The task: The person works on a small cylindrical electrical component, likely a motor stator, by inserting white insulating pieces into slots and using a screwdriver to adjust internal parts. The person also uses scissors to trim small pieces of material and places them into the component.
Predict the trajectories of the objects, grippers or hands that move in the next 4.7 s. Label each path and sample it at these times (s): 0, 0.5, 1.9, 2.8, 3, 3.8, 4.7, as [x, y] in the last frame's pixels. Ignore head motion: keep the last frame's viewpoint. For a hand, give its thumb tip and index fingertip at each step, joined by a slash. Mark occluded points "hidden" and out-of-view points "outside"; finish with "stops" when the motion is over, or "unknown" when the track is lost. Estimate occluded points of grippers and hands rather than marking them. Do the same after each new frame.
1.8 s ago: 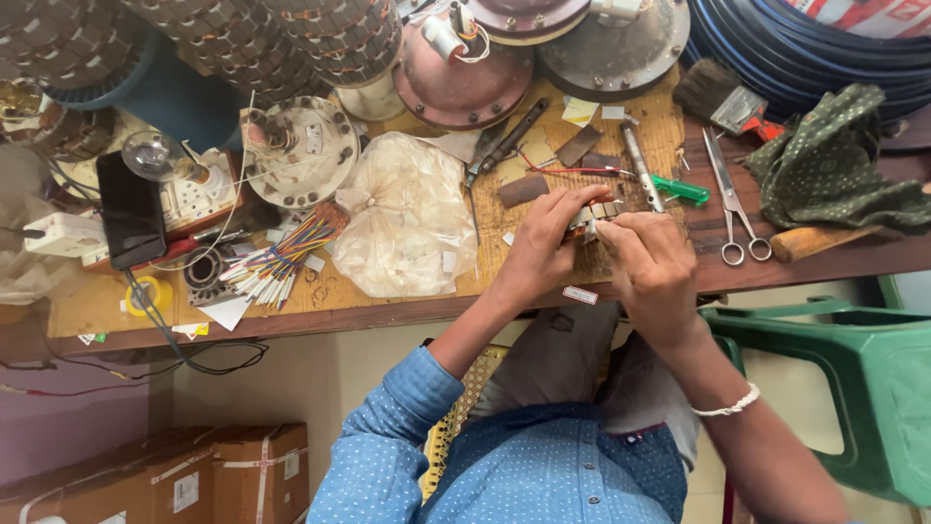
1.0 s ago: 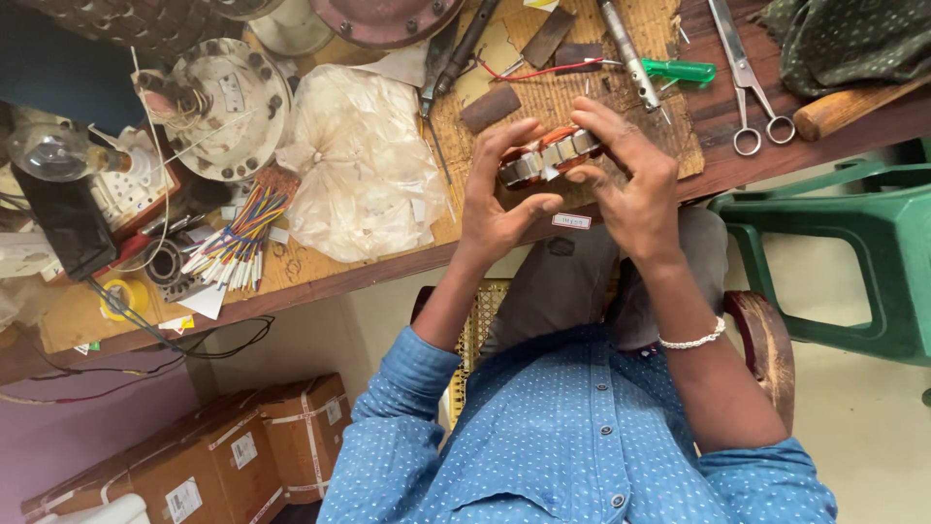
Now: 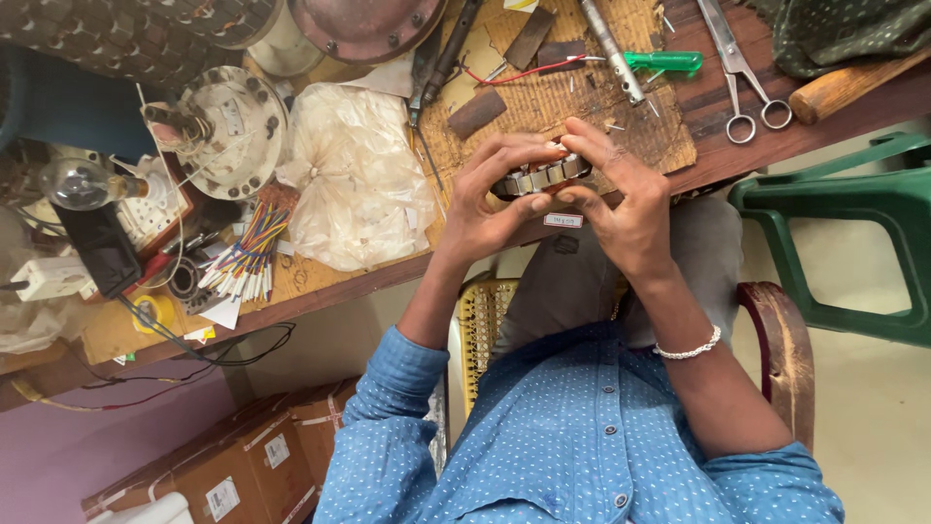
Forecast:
round motor stator with copper windings: [543, 173] [549, 171] [551, 186] [552, 184] [555, 182] [508, 174] [533, 160]
green-handled screwdriver: [655, 61] [655, 61] [655, 61] [655, 61] [655, 61] [655, 61] [689, 35]
left hand: [548, 203]/[544, 150] [538, 191]/[538, 147] [561, 222]/[512, 154] [562, 223]/[546, 191] [565, 221]/[554, 186] [522, 201]/[452, 156] [513, 176]/[501, 136]
right hand: [554, 193]/[571, 134] [554, 190]/[570, 129] [578, 215]/[580, 161] [577, 220]/[580, 159] [581, 216]/[583, 156] [615, 158]/[615, 152] [683, 65]/[707, 36]

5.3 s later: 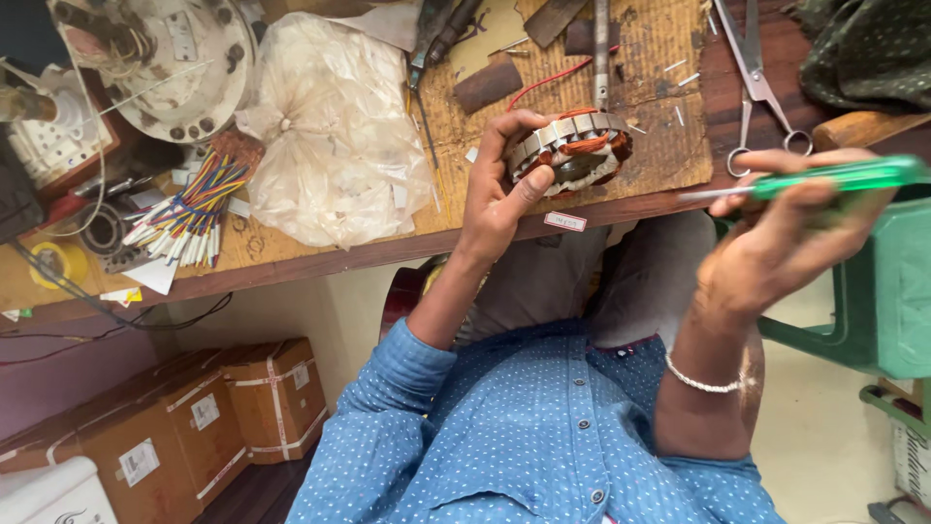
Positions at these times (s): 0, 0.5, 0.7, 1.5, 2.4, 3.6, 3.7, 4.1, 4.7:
green-handled screwdriver: [815, 180] [684, 154] [668, 152] [670, 167] [645, 233] [636, 226] [626, 229] [625, 233] [628, 222]
right hand: [803, 193]/[806, 167] [672, 173]/[677, 126] [656, 165]/[670, 120] [657, 180]/[679, 141] [587, 216]/[617, 196] [584, 224]/[619, 202] [576, 224]/[609, 206] [573, 225]/[606, 211] [578, 217]/[612, 199]

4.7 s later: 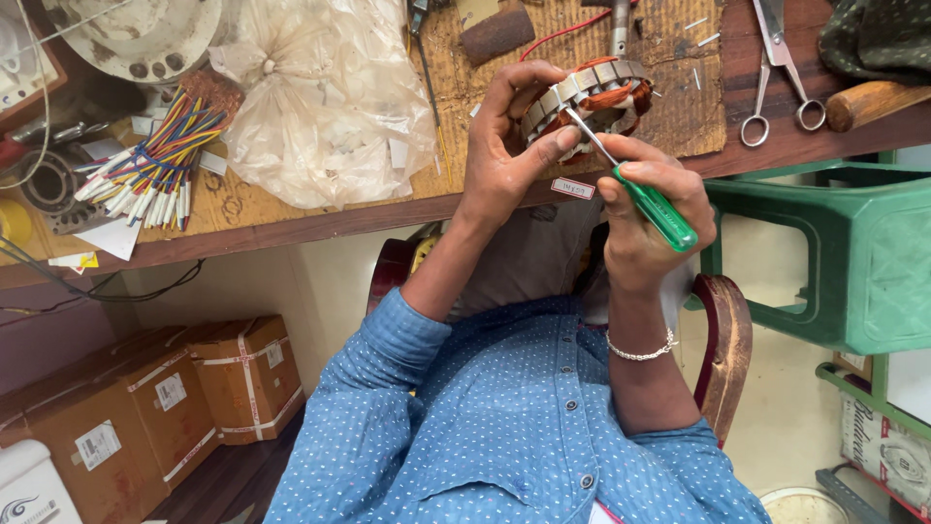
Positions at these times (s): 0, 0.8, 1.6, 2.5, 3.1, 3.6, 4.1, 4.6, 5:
green-handled screwdriver: [639, 194] [647, 215] [672, 185] [686, 184] [619, 215] [663, 196] [639, 198] [625, 212] [617, 216]
left hand: [570, 134]/[552, 84] [571, 134]/[560, 84] [574, 135]/[562, 85] [581, 142]/[570, 84] [579, 140]/[569, 82] [550, 115]/[537, 70] [544, 129]/[538, 87] [544, 134]/[539, 91] [540, 136]/[535, 96]
right hand: [597, 184]/[633, 166] [614, 203]/[649, 185] [649, 171]/[672, 156] [666, 159]/[672, 158] [591, 191]/[623, 182] [641, 189]/[661, 168] [608, 190]/[632, 166] [591, 192]/[619, 179] [581, 194]/[610, 182]

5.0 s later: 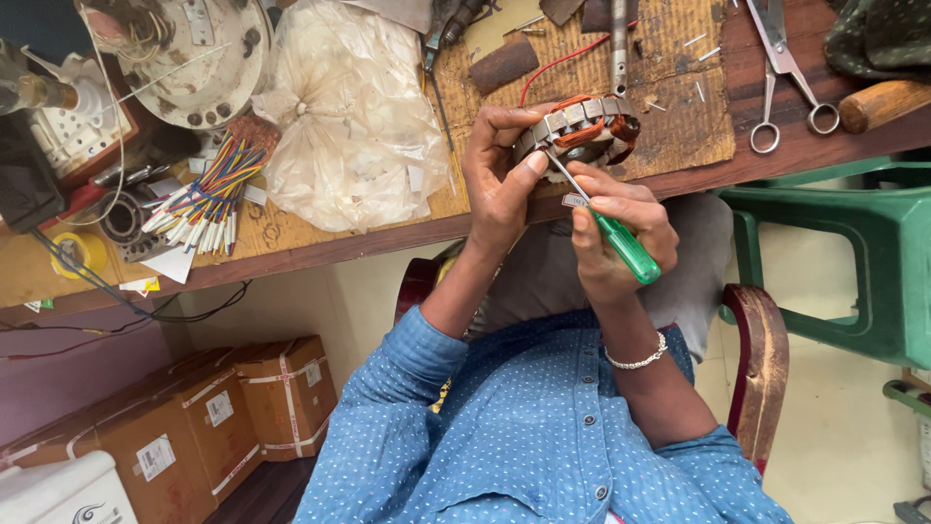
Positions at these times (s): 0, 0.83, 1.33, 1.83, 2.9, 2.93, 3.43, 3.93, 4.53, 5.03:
round motor stator with copper windings: [577, 135] [585, 145] [603, 129] [596, 133] [598, 138] [598, 136] [597, 135] [597, 138] [594, 136] [585, 150]
green-handled screwdriver: [611, 230] [622, 250] [661, 230] [669, 211] [624, 238] [624, 239] [620, 247] [610, 239] [685, 222] [655, 121]
left hand: [537, 157]/[532, 122] [557, 175]/[548, 139] [577, 166]/[564, 107] [561, 166]/[554, 109] [565, 174]/[560, 116] [565, 173]/[560, 116] [562, 173]/[558, 112] [562, 175]/[559, 120] [559, 170]/[557, 113] [581, 169]/[567, 124]
right hand: [575, 210]/[602, 198] [588, 233]/[621, 214] [630, 223]/[646, 197] [649, 206]/[649, 178] [584, 216]/[608, 204] [585, 217]/[609, 205] [584, 218]/[599, 210] [576, 212]/[600, 196] [663, 193]/[675, 166] [628, 96]/[646, 71]

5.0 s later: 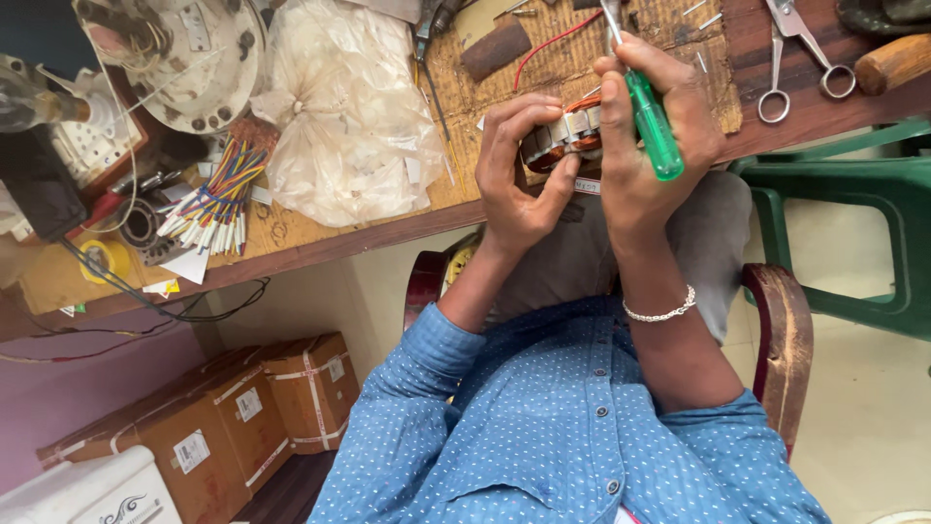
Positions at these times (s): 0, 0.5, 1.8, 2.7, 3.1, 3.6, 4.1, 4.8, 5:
round motor stator with copper windings: [573, 134] [568, 132] [583, 116] [582, 116] [581, 117] [585, 119] [591, 127] [582, 136] [571, 135]
green-handled screwdriver: [643, 99] [624, 109] [624, 195] [623, 199] [618, 201] [618, 206] [606, 223] [671, 124] [646, 124]
left hand: [572, 154]/[553, 108] [538, 149]/[538, 116] [541, 135]/[538, 97] [547, 139]/[546, 100] [549, 141]/[548, 102] [555, 145]/[553, 105] [573, 157]/[567, 112] [556, 161]/[553, 119] [545, 157]/[536, 122]
right hand: [613, 74]/[631, 47] [588, 74]/[607, 47] [590, 177]/[605, 169] [581, 185]/[605, 174] [579, 189]/[603, 178] [579, 188]/[606, 171] [574, 190]/[596, 176] [625, 84]/[643, 63] [599, 85]/[620, 65]

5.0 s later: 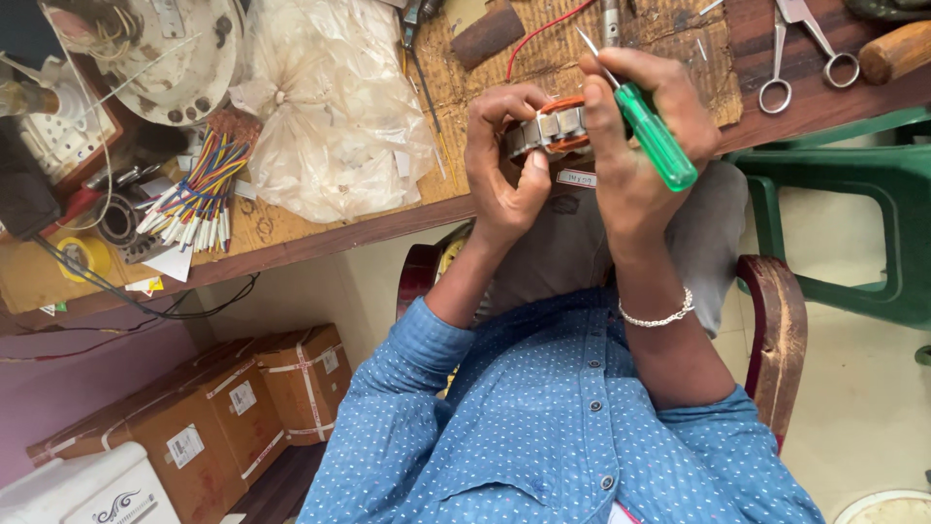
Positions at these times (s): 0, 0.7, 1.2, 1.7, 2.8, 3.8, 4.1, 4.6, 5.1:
round motor stator with copper windings: [564, 130] [589, 112] stops
green-handled screwdriver: [640, 118] [706, 203] [649, 211] [645, 211] [635, 215] [638, 203] [647, 208] [657, 199] [622, 219]
left hand: [538, 152]/[529, 117] [580, 149]/[562, 94] [577, 147]/[558, 94] [575, 146]/[556, 93] [581, 154]/[565, 100] [573, 144]/[556, 88] [580, 147]/[562, 91] [579, 143]/[558, 87] [583, 151]/[562, 96]
right hand: [592, 79]/[614, 58] [645, 190]/[673, 153] [588, 165]/[622, 160] [590, 161]/[618, 163] [585, 155]/[613, 164] [582, 151]/[619, 155] [592, 155]/[627, 158] [598, 154]/[635, 157] [572, 163]/[609, 167]

